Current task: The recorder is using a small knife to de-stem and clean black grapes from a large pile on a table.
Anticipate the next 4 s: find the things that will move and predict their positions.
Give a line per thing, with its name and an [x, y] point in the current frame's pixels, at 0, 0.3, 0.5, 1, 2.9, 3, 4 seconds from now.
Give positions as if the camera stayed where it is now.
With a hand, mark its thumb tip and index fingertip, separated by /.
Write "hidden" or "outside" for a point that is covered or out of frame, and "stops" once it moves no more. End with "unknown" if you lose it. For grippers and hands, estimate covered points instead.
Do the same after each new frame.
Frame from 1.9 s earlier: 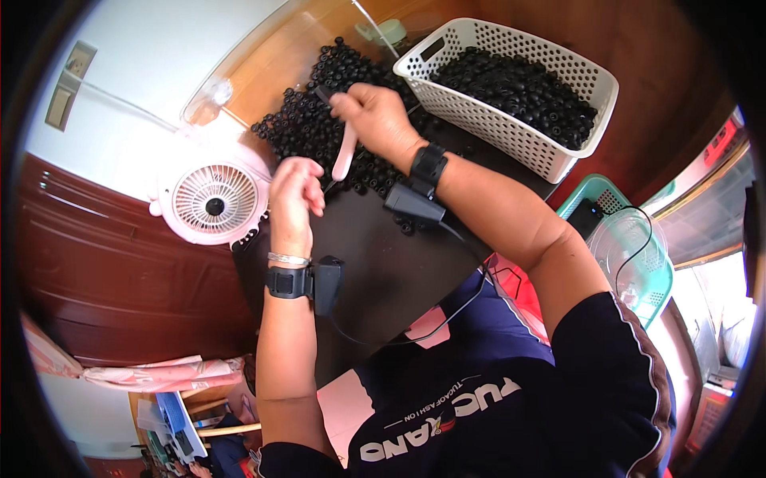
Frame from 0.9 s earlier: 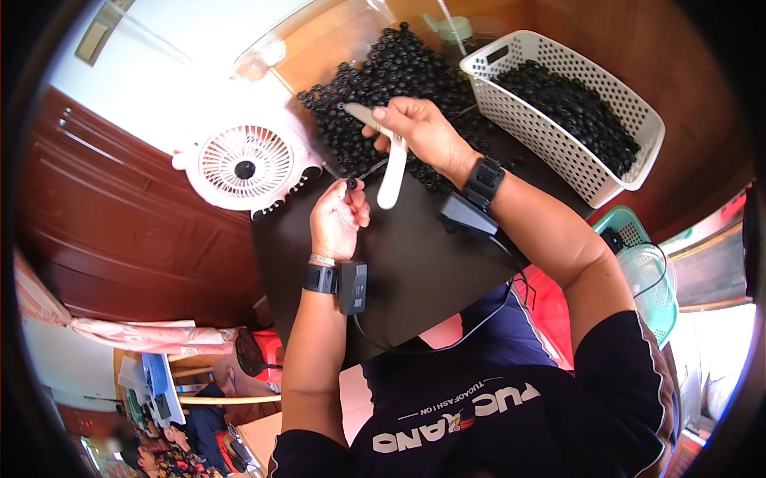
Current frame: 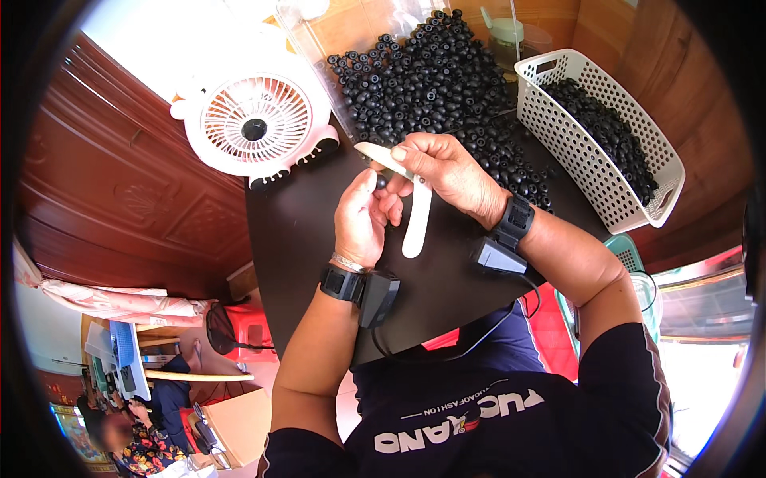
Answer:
small folding knife with pale pink handle: [421, 185] [419, 192] [420, 186] [414, 201] [395, 212] [395, 211] [417, 199]
black grape: [379, 182] [382, 179] [384, 177] [369, 180] [358, 179] [358, 178] [383, 190]
left hand: [370, 172]/[390, 178] [366, 167]/[390, 173] [370, 168]/[392, 171] [356, 170]/[376, 186] [342, 178]/[364, 174] [342, 176]/[364, 174] [364, 179]/[379, 201]
right hand: [396, 153]/[400, 176] [397, 152]/[398, 176] [399, 147]/[405, 173] [392, 166]/[383, 183] [382, 206]/[401, 206] [381, 208]/[401, 206] [394, 164]/[372, 174]

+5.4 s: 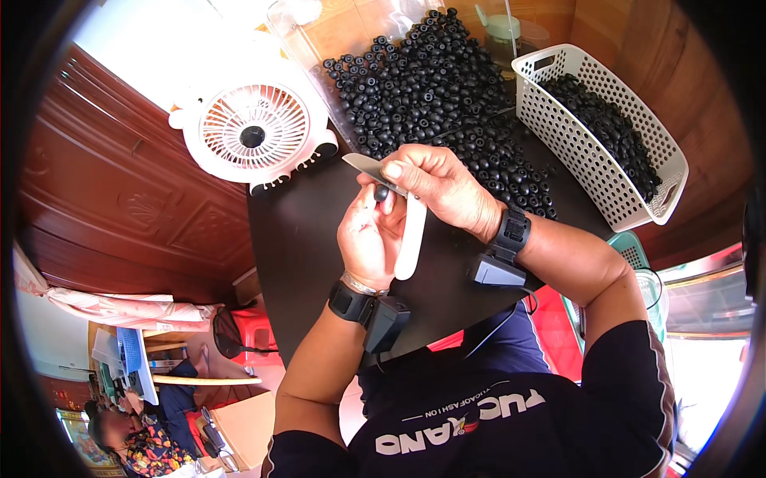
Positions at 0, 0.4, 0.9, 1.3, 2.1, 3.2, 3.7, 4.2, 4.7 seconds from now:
small folding knife with pale pink handle: [414, 202] [413, 205] [416, 199] [401, 216] [416, 191] [411, 201] [410, 206] [411, 196] [421, 146]
black grape: [381, 192] [382, 195] [387, 192] [357, 186] [378, 191] [389, 193] [383, 197] [388, 192] [387, 67]
left hand: [361, 188]/[380, 203] [367, 185]/[380, 204] [365, 186]/[385, 195] [338, 193]/[362, 189] [365, 186]/[375, 207] [369, 185]/[393, 195] [364, 189]/[385, 203] [369, 185]/[390, 194] [373, 56]/[394, 84]
right hand: [390, 165]/[391, 190] [388, 177]/[381, 193] [394, 163]/[386, 184] [378, 206]/[384, 202] [392, 157]/[382, 176] [387, 168]/[391, 192] [385, 172]/[387, 194] [388, 158]/[394, 181] [412, 109]/[412, 132]

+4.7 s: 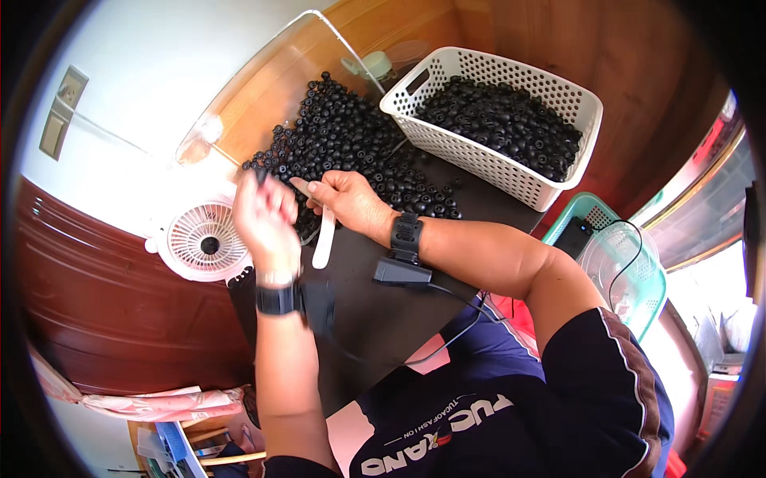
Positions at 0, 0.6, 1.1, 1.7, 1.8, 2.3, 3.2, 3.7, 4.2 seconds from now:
small folding knife with pale pink handle: [328, 214] [348, 145] [347, 153] [334, 177] [333, 188] [333, 250] [326, 249] [315, 273] [326, 250]
black grape: hidden hidden hidden hidden hidden [316, 243] [314, 241] [290, 253] [299, 253]
left hand: [247, 173]/[271, 186] [301, 209]/[313, 219] [370, 234]/[366, 218] [337, 232]/[336, 234] [311, 236]/[320, 241] [305, 246]/[317, 239] [304, 246]/[318, 233] [287, 254]/[294, 246] [283, 253]/[305, 258]
right hand: [308, 187]/[317, 205] [340, 115]/[337, 131] [337, 123]/[333, 137] [317, 150]/[322, 165] [312, 163]/[319, 180] [305, 232]/[321, 244] [299, 227]/[308, 241] [295, 273]/[318, 267] [299, 227]/[294, 237]

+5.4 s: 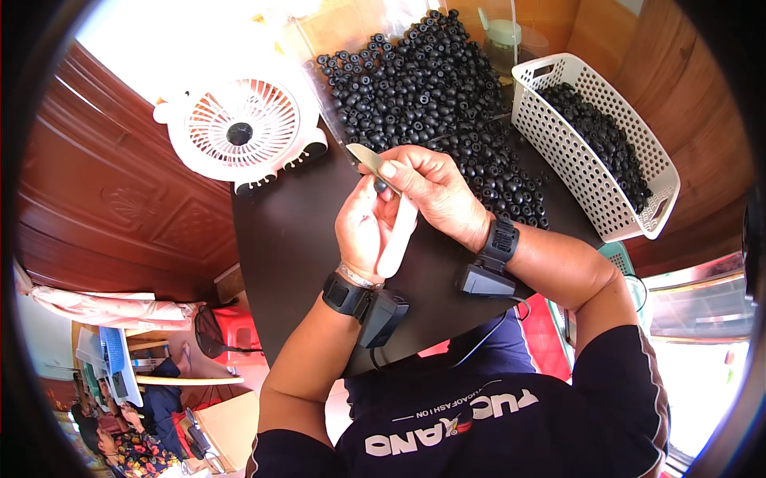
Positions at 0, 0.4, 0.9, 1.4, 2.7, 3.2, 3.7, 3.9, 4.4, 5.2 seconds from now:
small folding knife with pale pink handle: [407, 201] [412, 198] [409, 202] [402, 202] [391, 222] [415, 195] [410, 199] [408, 201] [410, 203] [412, 174]
black grape: [381, 185] [383, 187] [378, 189] [377, 188] [346, 181] [370, 184] [376, 190] [375, 190] [379, 190] [360, 182]
left hand: [360, 179]/[382, 190] [365, 181]/[389, 186] [356, 182]/[377, 195] [362, 179]/[382, 189] [332, 176]/[359, 161] [351, 173]/[370, 194] [360, 176]/[376, 193] [359, 178]/[374, 197] [357, 178]/[376, 192] [340, 175]/[362, 182]
right hand: [385, 169]/[378, 185] [393, 160]/[379, 178] [387, 166]/[376, 184] [382, 167]/[370, 180] [368, 208]/[365, 195] [396, 153]/[373, 168] [388, 165]/[368, 177] [385, 167]/[370, 182] [383, 170]/[381, 190] [400, 134]/[395, 157]

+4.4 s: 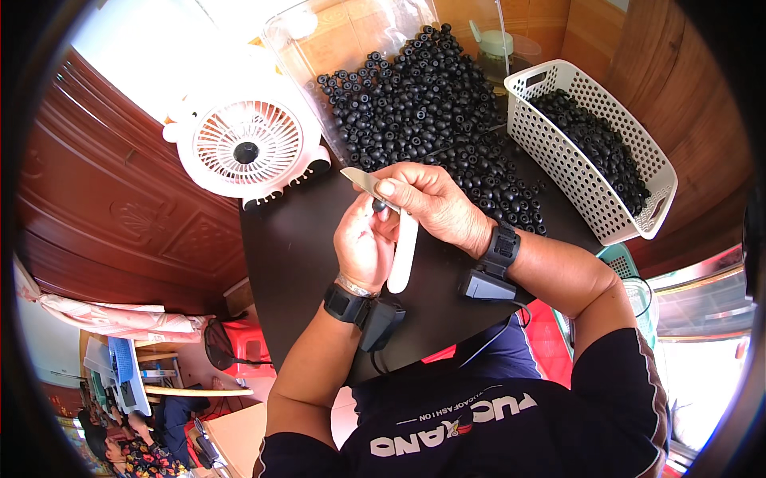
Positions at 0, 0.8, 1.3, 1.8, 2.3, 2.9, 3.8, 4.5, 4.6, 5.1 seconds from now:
small folding knife with pale pink handle: [408, 216] [410, 188] [396, 144] [478, 97] [462, 113] [405, 205] [412, 198] [410, 204] [411, 201] [408, 211]
black grape: [379, 204] [361, 197] hidden hidden hidden hidden hidden hidden hidden hidden
black grape: hidden hidden hidden [433, 204] [411, 200] [381, 194] [377, 188] [359, 193] [368, 195] [375, 201]
left hand: [358, 194]/[377, 207] [342, 191]/[363, 197] [526, 70]/[526, 90] [390, 153]/[397, 169] [419, 208]/[408, 192] [365, 186]/[381, 178] [372, 186]/[385, 174] [343, 184]/[359, 200] [353, 187]/[370, 204] [362, 193]/[380, 200]
right hand: [382, 186]/[381, 205] [398, 151]/[394, 172] [417, 137]/[404, 148] [490, 69]/[473, 78] [471, 78]/[455, 91] [382, 173]/[380, 192] [395, 163]/[387, 182] [393, 175]/[377, 190] [397, 165]/[376, 180] [385, 179]/[370, 185]

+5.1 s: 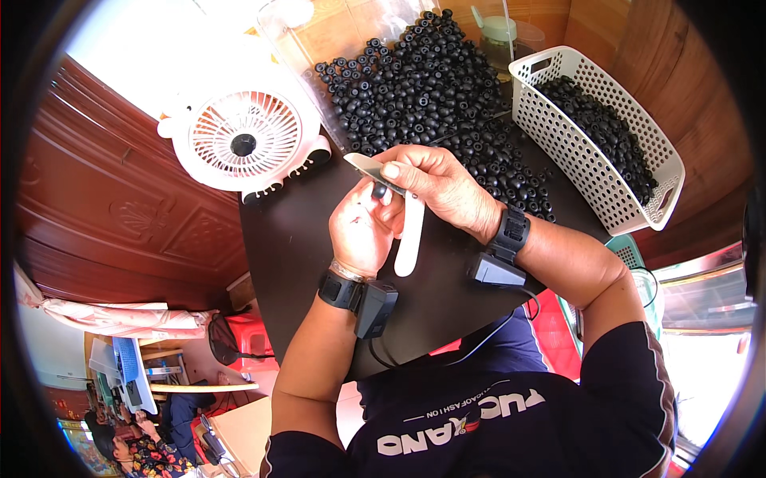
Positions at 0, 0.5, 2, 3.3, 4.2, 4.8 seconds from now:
small folding knife with pale pink handle: [413, 201] [413, 199] [416, 200] [411, 207] [399, 222] [405, 181]
black grape: [378, 190] [380, 190] [383, 190] [384, 195] [375, 169] [367, 146]
left hand: [365, 182]/[383, 189] [364, 182]/[383, 194] [359, 185]/[382, 189] [363, 185]/[388, 202] [346, 184]/[380, 167] [333, 140]/[353, 157]
right hand: [389, 168]/[373, 174] [391, 165]/[374, 175] [394, 161]/[383, 184] [385, 176]/[379, 191] [377, 207]/[372, 198] [393, 151]/[400, 162]

